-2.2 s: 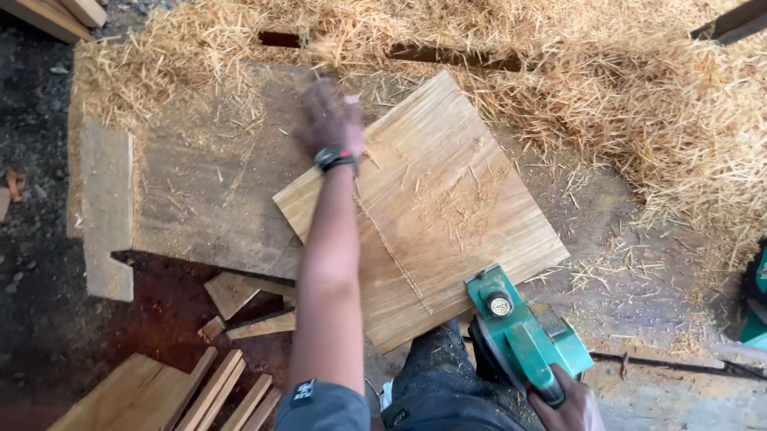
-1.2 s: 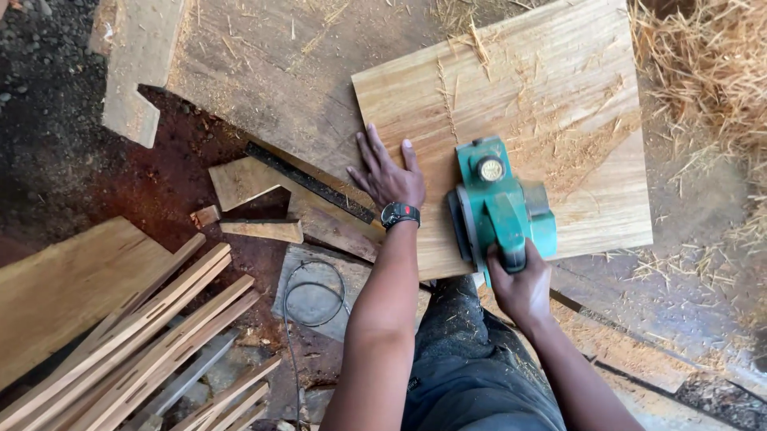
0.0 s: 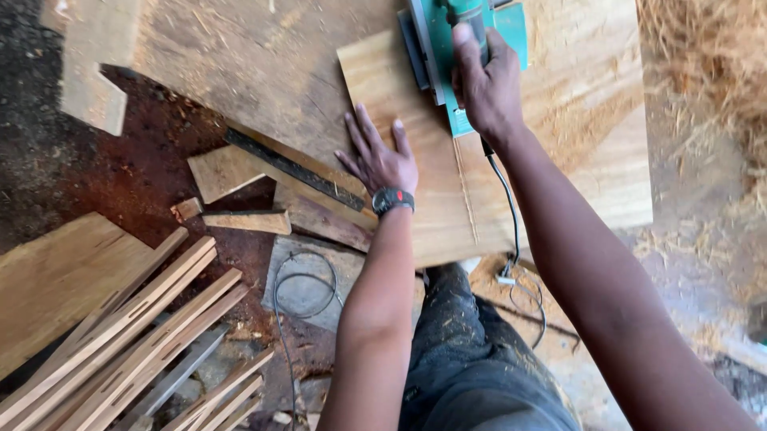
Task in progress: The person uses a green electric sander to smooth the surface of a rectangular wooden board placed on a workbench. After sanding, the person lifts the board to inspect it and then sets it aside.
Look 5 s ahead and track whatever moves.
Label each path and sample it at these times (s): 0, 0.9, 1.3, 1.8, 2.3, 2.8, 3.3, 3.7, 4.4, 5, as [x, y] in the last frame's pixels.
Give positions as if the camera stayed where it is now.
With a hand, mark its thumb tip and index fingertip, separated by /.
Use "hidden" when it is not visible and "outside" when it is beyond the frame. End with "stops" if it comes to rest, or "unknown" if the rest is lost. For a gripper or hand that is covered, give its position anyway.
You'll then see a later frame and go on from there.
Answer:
green electric planer (sander): [461, 42] [516, 260] [503, 175] [483, 71] outside [499, 143] [516, 254] [500, 166] outside [494, 108]
right hand: [459, 25]/[467, 61] [529, 319]/[517, 319] [510, 216]/[500, 227] [489, 89]/[482, 121] outside/[469, 37] [505, 174]/[499, 196] [523, 313]/[517, 313] [505, 204]/[501, 217] outside/[474, 43] [480, 149]/[489, 148]

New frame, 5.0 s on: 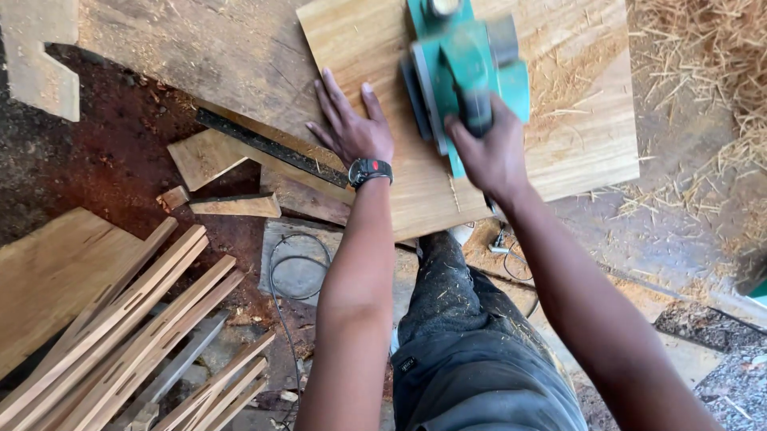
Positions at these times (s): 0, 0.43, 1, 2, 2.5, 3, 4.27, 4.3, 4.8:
green electric planer (sander): [464, 72] [500, 234] [469, 115] [446, 11] [497, 223] [481, 166] outside [447, 8] [498, 218]
right hand: [452, 118]/[462, 116] [491, 279]/[503, 288] [460, 163]/[472, 169] [435, 47]/[447, 41] [486, 270]/[497, 274] [471, 209]/[482, 216] outside/[454, 37] outside/[457, 51] [515, 259]/[502, 274]

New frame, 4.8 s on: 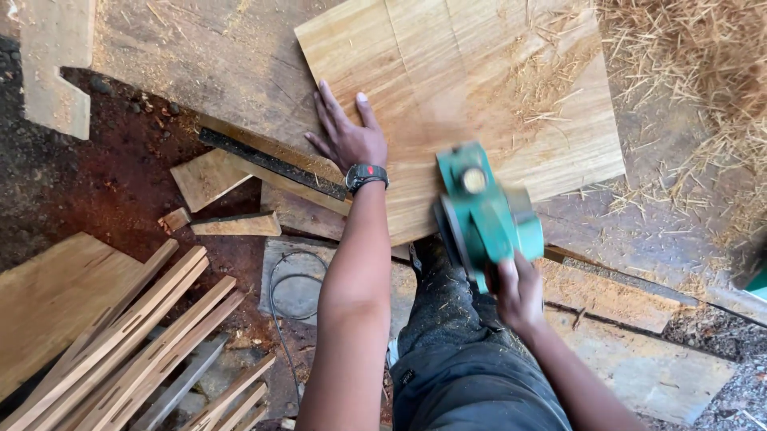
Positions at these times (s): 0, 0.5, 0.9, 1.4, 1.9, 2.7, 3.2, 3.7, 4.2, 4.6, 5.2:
green electric planer (sander): [488, 219] [475, 184] [449, 94] outside [426, 13] [495, 236] [466, 145] [432, 31] outside [453, 110] [485, 216]
right hand: [506, 258]/[495, 276] [493, 221]/[480, 242] [460, 112]/[451, 152] outside/[420, 34] [416, 51]/[419, 40] [491, 282]/[507, 290] [461, 186]/[473, 191] [426, 67]/[440, 69] outside [440, 152]/[453, 146] [479, 260]/[492, 267]

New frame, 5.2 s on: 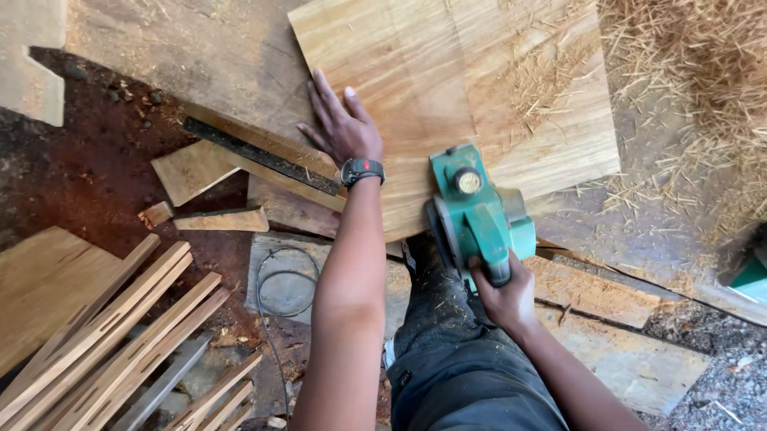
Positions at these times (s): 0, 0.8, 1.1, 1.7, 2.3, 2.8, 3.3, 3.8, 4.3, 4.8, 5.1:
green electric planer (sander): [481, 218] [439, 43] outside [434, 66] [478, 238] [443, 136] outside [389, 27] [426, 171] [438, 232] [418, 183]
left hand: [345, 90]/[315, 71] [347, 93]/[314, 73] [347, 92]/[317, 75] [348, 88]/[313, 73] [335, 95]/[310, 78] [325, 104]/[312, 85] [326, 104]/[314, 88] [324, 99]/[312, 84] [319, 102]/[315, 84] [311, 107]/[318, 86] [307, 107]/[315, 87]
right hand: [475, 262]/[487, 269] [431, 76]/[446, 82] [407, 0]/[411, 1] [446, 63]/[442, 105] [493, 296]/[489, 301] [453, 170]/[451, 193] outside/[407, 43] outside/[400, 52] [449, 204]/[441, 234] [459, 282]/[455, 291] [436, 216]/[429, 230]

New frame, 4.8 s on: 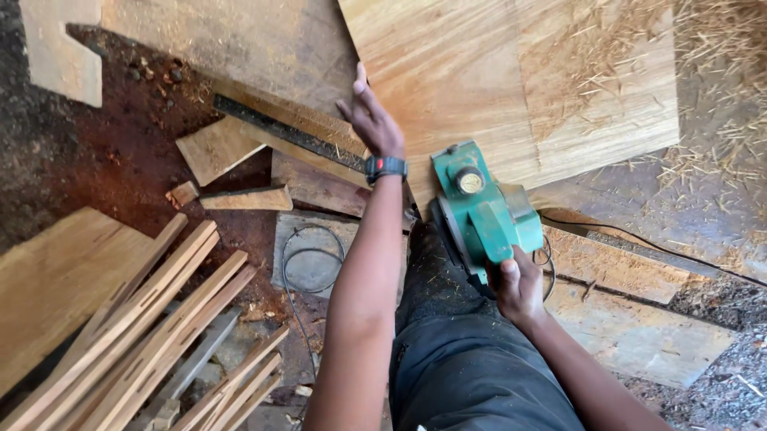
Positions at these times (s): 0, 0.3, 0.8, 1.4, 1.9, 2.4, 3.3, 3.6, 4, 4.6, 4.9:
green electric planer (sander): [484, 213] [465, 163] [570, 166] [564, 89] outside [566, 32] [558, 30] outside outside [592, 176] [579, 149]
left hand: [356, 86]/[360, 63] [352, 86]/[357, 65] [421, 45]/[385, 17] [438, 33]/[397, 11] [443, 33]/[398, 16] [438, 27]/[397, 6] [439, 32]/[398, 9] [444, 31]/[398, 13] [445, 28]/[399, 10] [442, 21]/[394, 4] [438, 29]/[398, 7]
right hand: [509, 263]/[500, 272] [486, 197]/[475, 211] [566, 212]/[584, 217] [563, 137]/[575, 141] outside [554, 83]/[572, 86] [549, 76]/[562, 81] outside outside [584, 224]/[586, 223] [571, 198]/[582, 204]

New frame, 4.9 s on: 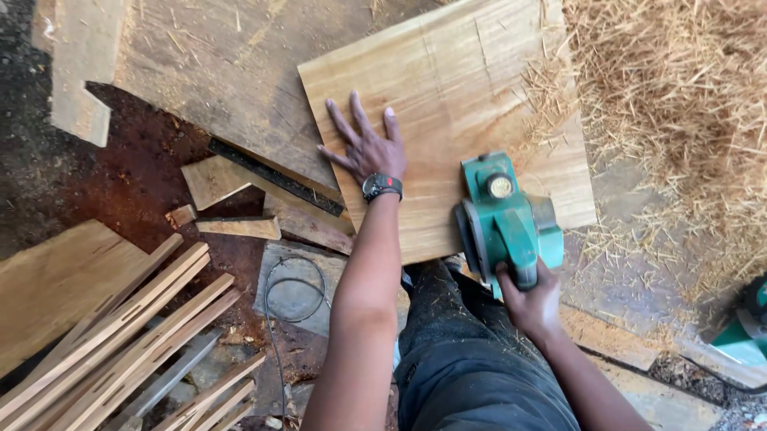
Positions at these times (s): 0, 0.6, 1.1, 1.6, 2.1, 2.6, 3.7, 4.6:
green electric planer (sander): [508, 223] [467, 54] [459, 40] [505, 250] [486, 167] [447, 33] [514, 252] [460, 33]
right hand: [499, 267]/[509, 272] [461, 88]/[473, 89] [465, 28]/[462, 78] [522, 299]/[513, 310] [498, 201]/[492, 218] [460, 30]/[455, 77] [508, 295]/[521, 304] [452, 62]/[468, 66]

